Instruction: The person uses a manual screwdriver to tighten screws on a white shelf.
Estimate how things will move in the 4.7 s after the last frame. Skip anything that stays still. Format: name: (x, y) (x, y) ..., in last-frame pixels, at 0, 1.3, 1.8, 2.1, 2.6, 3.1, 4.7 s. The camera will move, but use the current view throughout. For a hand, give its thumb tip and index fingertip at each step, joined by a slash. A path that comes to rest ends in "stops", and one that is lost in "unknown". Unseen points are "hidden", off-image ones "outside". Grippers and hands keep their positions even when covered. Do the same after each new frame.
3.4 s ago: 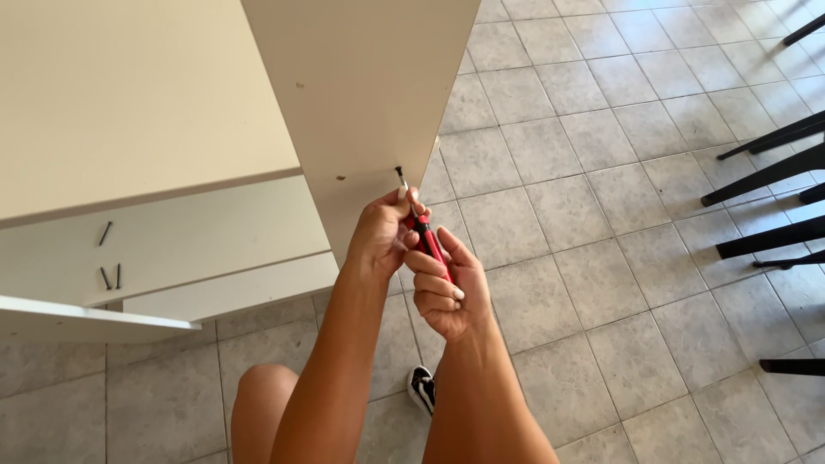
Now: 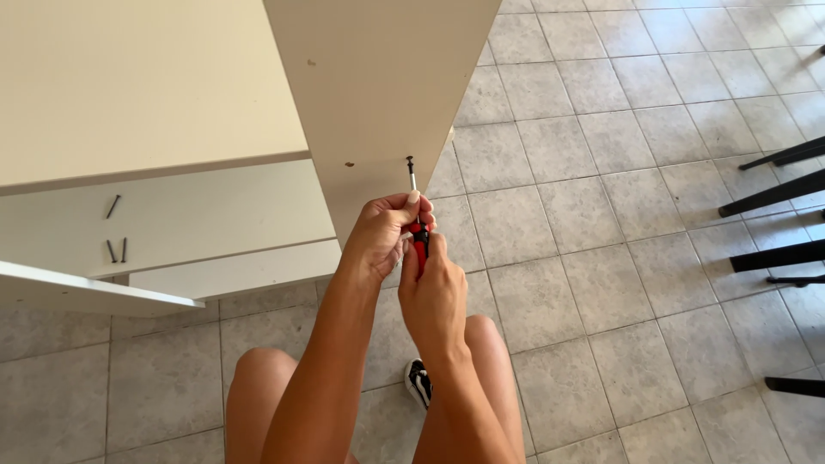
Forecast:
left hand: (425, 195)/(434, 206) (414, 181)/(425, 195) (416, 180)/(425, 192) (415, 176)/(425, 189) (413, 175)/(421, 189) (424, 198)/(434, 217) (413, 193)/(420, 213)
right hand: (408, 246)/(417, 249) (416, 245)/(407, 247) (411, 252)/(419, 240) (438, 238)/(424, 251) (431, 240)/(416, 246) (439, 246)/(423, 253) (418, 248)/(414, 258)

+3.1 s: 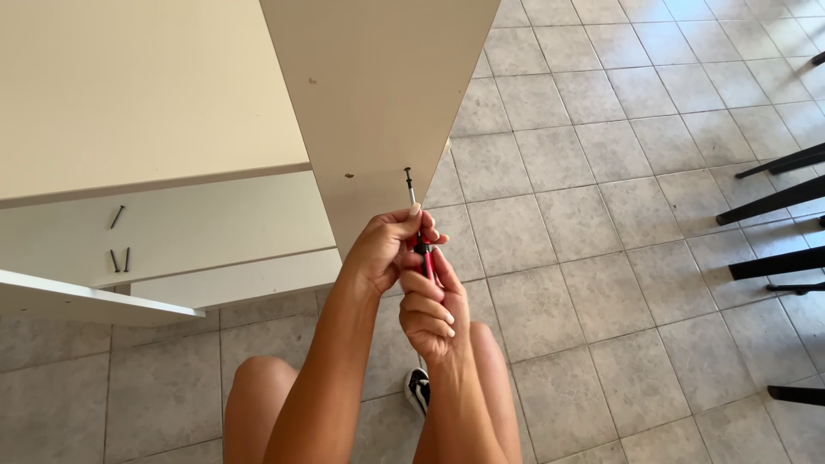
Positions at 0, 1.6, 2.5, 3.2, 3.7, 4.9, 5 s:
left hand: (421, 207)/(431, 225) (411, 202)/(418, 222) (412, 204)/(416, 221) (417, 199)/(422, 215) (413, 197)/(419, 215) stops
right hand: (436, 254)/(420, 261) (416, 256)/(412, 266) (400, 264)/(412, 273) (438, 254)/(423, 253) (434, 257)/(415, 257) (448, 257)/(420, 284) (439, 263)/(433, 280)

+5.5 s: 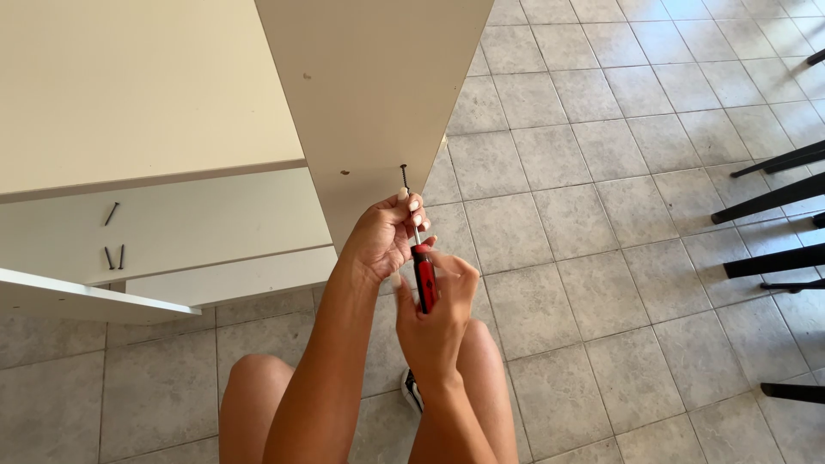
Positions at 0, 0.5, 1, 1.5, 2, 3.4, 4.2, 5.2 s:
red and black screwdriver: (419, 249) (424, 252) (443, 286) (444, 312) (420, 322) (414, 320) (392, 325) (246, 160)
dark metal screw: (405, 177) (404, 172) (404, 171) (407, 171) (410, 173) (409, 172) (322, 272) (105, 189)
left hand: (406, 187)/(415, 206) (407, 175)/(418, 187) (407, 179)/(424, 194) (415, 174)/(414, 183) (422, 176)/(416, 187) (421, 168)/(423, 193) (332, 277)/(332, 283) (111, 190)/(87, 197)
right hand: (421, 272)/(419, 258) (418, 275)/(431, 264) (441, 306)/(446, 295) (444, 328)/(446, 320) (420, 334)/(422, 332) (414, 331)/(415, 331) (395, 332)/(393, 338) (257, 183)/(260, 165)

